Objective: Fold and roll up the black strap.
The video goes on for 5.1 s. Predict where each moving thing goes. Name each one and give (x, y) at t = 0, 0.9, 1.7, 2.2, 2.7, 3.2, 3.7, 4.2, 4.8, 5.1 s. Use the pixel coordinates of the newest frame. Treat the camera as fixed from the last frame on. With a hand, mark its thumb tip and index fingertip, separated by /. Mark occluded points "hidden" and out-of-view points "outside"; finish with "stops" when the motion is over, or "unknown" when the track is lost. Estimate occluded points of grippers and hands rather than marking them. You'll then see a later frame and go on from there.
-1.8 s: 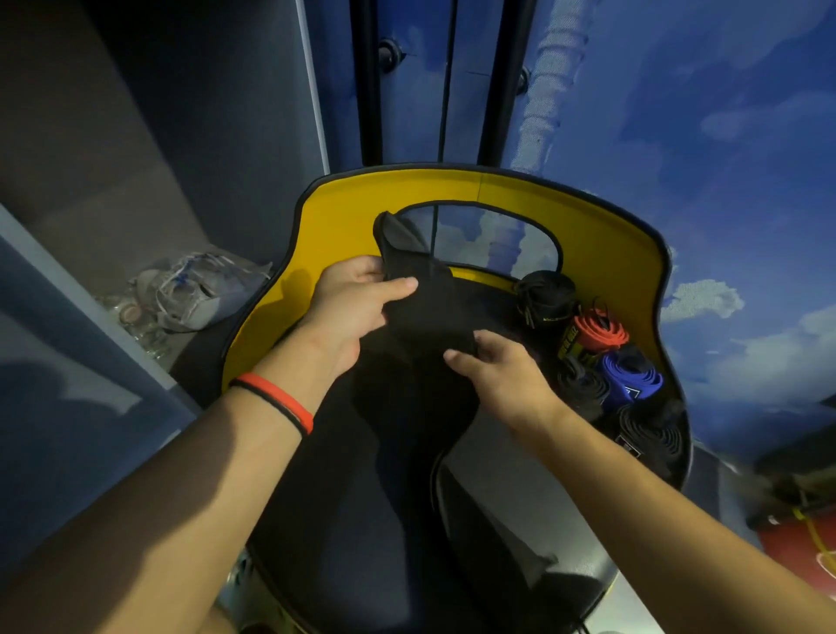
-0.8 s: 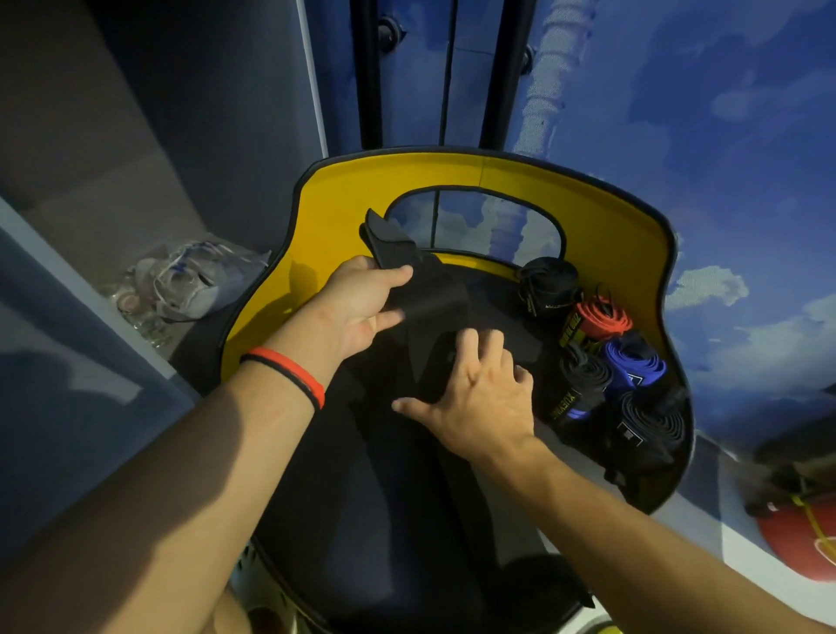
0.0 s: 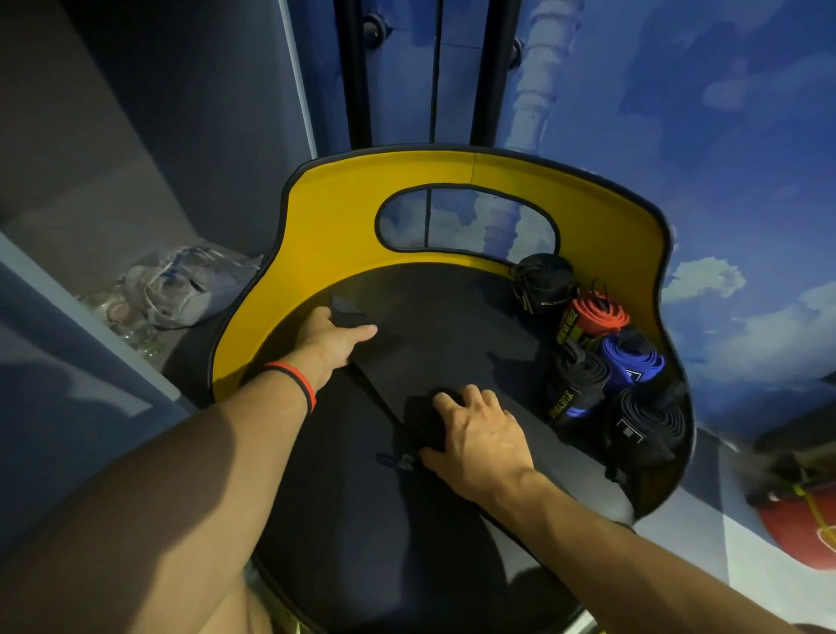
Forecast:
black strap with yellow lettering: (413, 390) (428, 393) (444, 415) (445, 422) (426, 402) (433, 413) (431, 414) (432, 409) stops
left hand: (376, 330)/(340, 314) (402, 362)/(407, 352) (445, 413)/(431, 365) (435, 399)/(428, 353) (454, 503)/(456, 486) (450, 543)/(455, 550) (456, 576)/(456, 582) (435, 542)/(449, 554) (458, 543)/(457, 528) (457, 542)/(454, 534)
right hand: (420, 447)/(434, 398) (450, 485)/(466, 416) (460, 521)/(480, 455) (466, 552)/(485, 494) (502, 570)/(478, 533) (502, 560)/(487, 548) (494, 575)/(488, 546) (485, 519)/(492, 507) (486, 519)/(485, 523) (492, 551)/(484, 526)

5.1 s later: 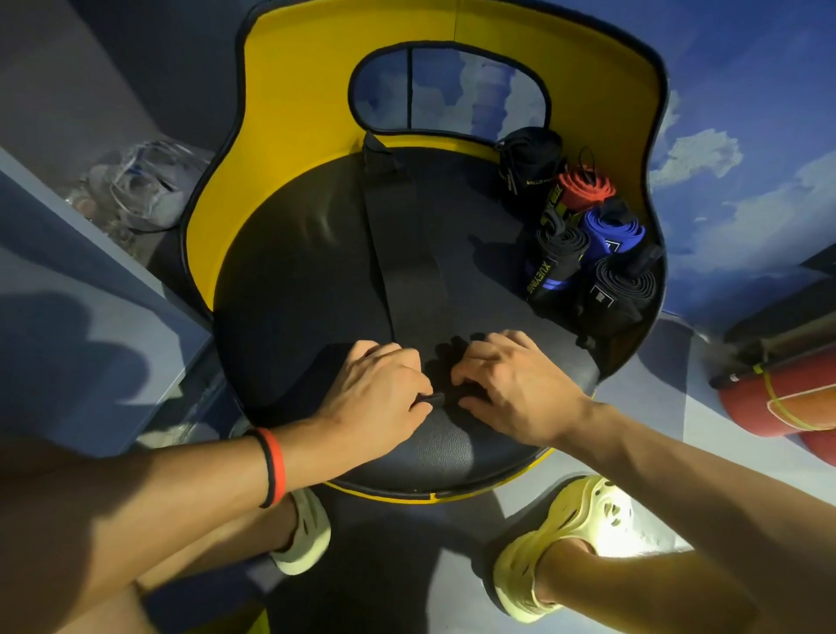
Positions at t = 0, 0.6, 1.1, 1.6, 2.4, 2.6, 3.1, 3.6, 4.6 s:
black strap with yellow lettering: (410, 277) (407, 277) (407, 276) (407, 276) (429, 321) (432, 316) (428, 320) (438, 331) (437, 332)
left hand: (433, 397)/(431, 393) (438, 396)/(425, 392) (409, 405)/(422, 397) (427, 393)/(409, 387) (427, 427)/(424, 429) (423, 418)/(417, 418) (425, 437)/(421, 407) (417, 428)/(409, 415) (418, 403)/(397, 400)
right hand: (464, 403)/(459, 385) (459, 394)/(463, 387) (451, 374)/(459, 371) (459, 380)/(459, 372) (470, 424)/(478, 421) (473, 427)/(460, 420) (466, 428)/(450, 401) (462, 423)/(453, 404) (462, 409)/(458, 399)

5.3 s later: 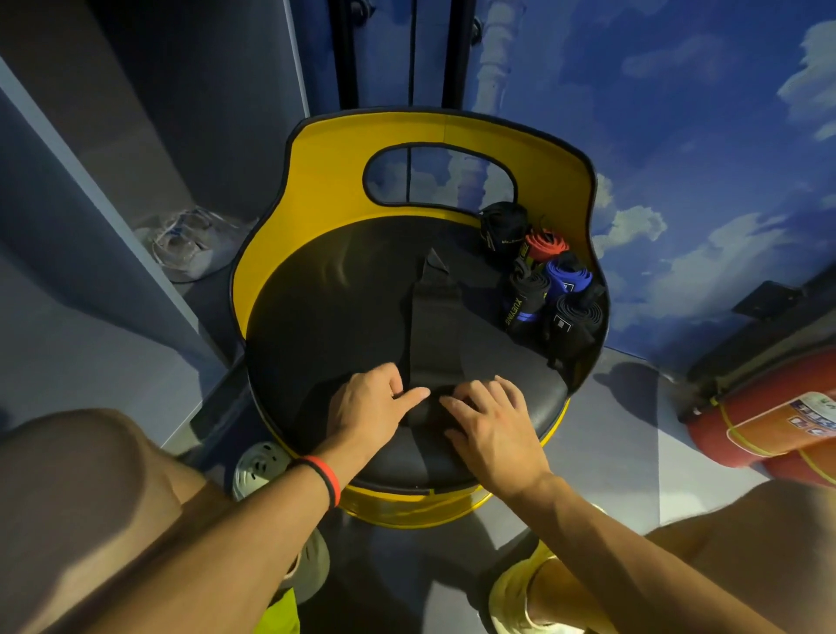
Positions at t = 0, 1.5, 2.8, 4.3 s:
black strap with yellow lettering: (435, 353) (437, 357) (429, 370) (426, 380)
left hand: (423, 384)/(396, 397) (423, 369)/(412, 382) (422, 384)/(404, 389) (424, 388)/(414, 391)
right hand: (450, 438)/(448, 402) (448, 409)/(449, 370) (440, 418)/(440, 373) (456, 420)/(447, 376)

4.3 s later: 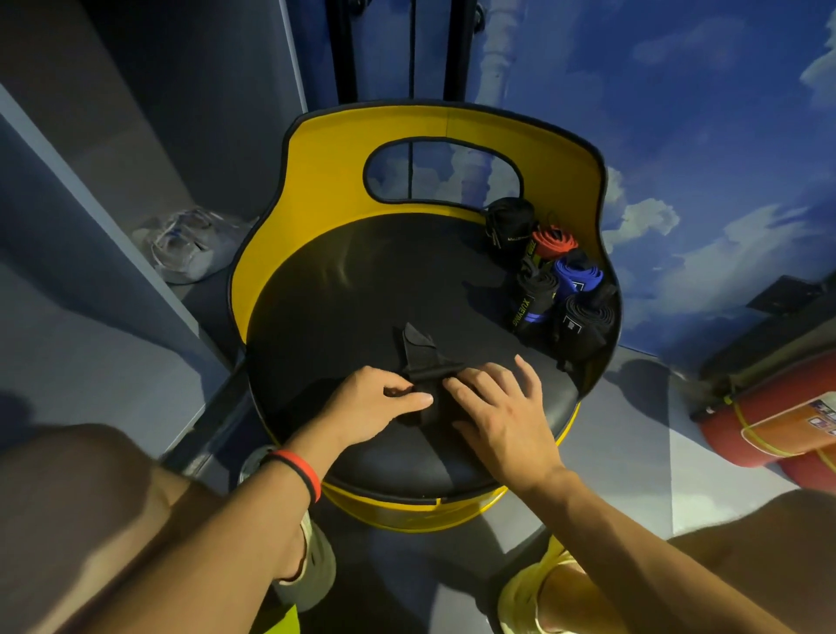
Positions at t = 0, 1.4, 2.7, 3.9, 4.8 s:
black strap with yellow lettering: (431, 386) (433, 373) (438, 410) (433, 393) (440, 386)
left hand: (429, 394)/(418, 397) (426, 296)/(426, 289) (436, 429)/(430, 391) (417, 418)/(407, 373) (436, 413)/(437, 358)
right hand: (462, 426)/(452, 381) (454, 420)/(448, 372) (450, 440)/(447, 389) (443, 412)/(446, 368) (446, 357)/(456, 366)

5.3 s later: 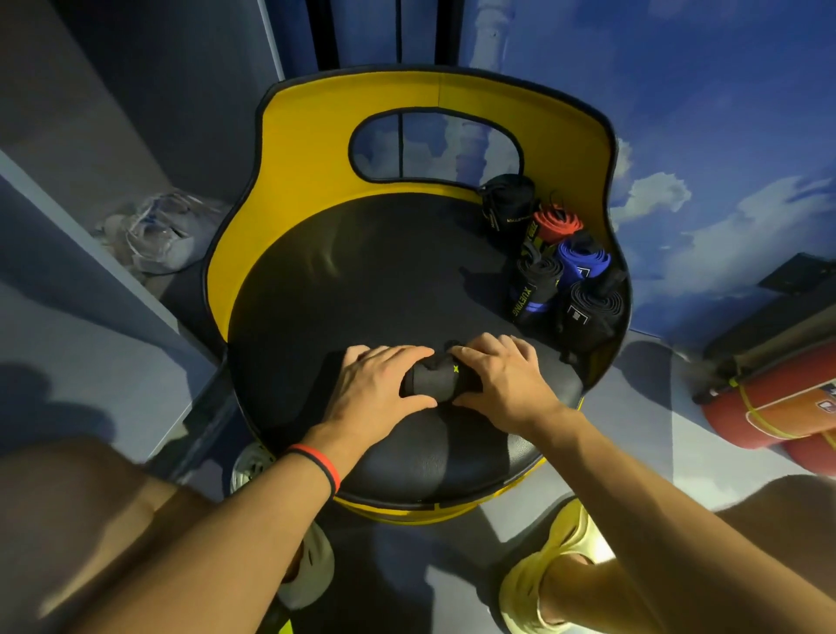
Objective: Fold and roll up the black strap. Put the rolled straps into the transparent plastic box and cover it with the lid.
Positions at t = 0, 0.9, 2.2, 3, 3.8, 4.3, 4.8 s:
black strap with yellow lettering: (439, 376) (422, 370) (476, 231) (532, 237) (525, 243) hidden hidden
left hand: (436, 396)/(427, 345) (437, 395)/(417, 330) (493, 251)/(467, 213) (518, 264)/(524, 227) (503, 273)/(499, 227) (435, 257)/(436, 224) outside
right hand: (452, 395)/(449, 343) (431, 359)/(448, 318) (518, 290)/(516, 253) (516, 282)/(529, 259) (533, 290)/(537, 240) (466, 289)/(468, 222) outside

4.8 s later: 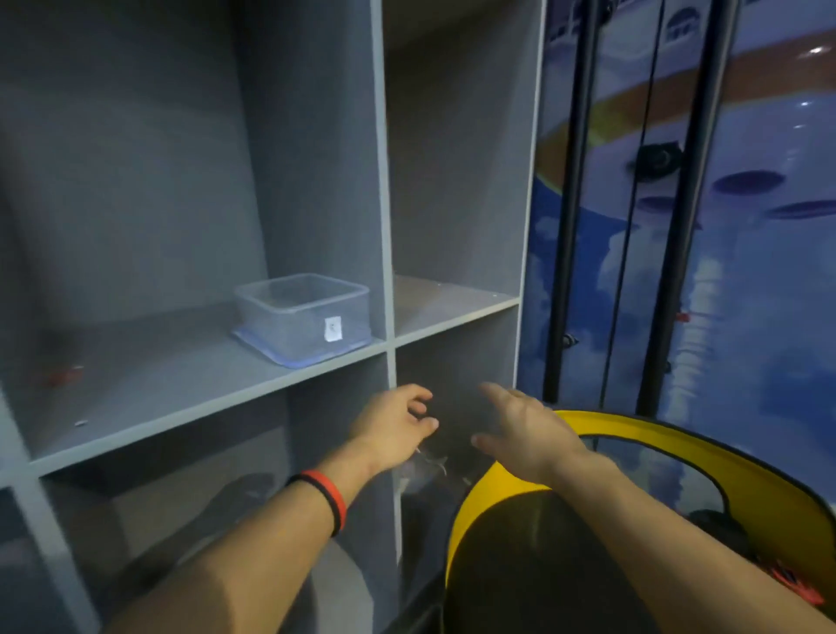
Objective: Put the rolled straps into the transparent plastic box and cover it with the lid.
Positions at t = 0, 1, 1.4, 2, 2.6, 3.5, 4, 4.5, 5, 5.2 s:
rolled black strap with blue stripe: outside outside outside outside outside (775, 630) (641, 597) (625, 596) (625, 589) (631, 590)
transparent plastic box: (303, 315) (297, 270) (420, 376) (612, 613) outside outside outside outside outside outside
left hand: (435, 422)/(432, 396) (308, 342)/(286, 319) (407, 426)/(375, 378) (580, 593)/(578, 548) outside/(578, 575) (599, 625)/(591, 560) outside/(601, 567) outside/(615, 556) outside/(630, 561) (624, 629)/(639, 567)
right hand: (472, 434)/(481, 380) (343, 319)/(354, 299) (500, 457)/(516, 428) outside/(681, 584) outside/(713, 617) outside/(783, 593) (636, 606)/(646, 568) (640, 631)/(619, 570) (633, 625)/(628, 579) (634, 625)/(631, 579)

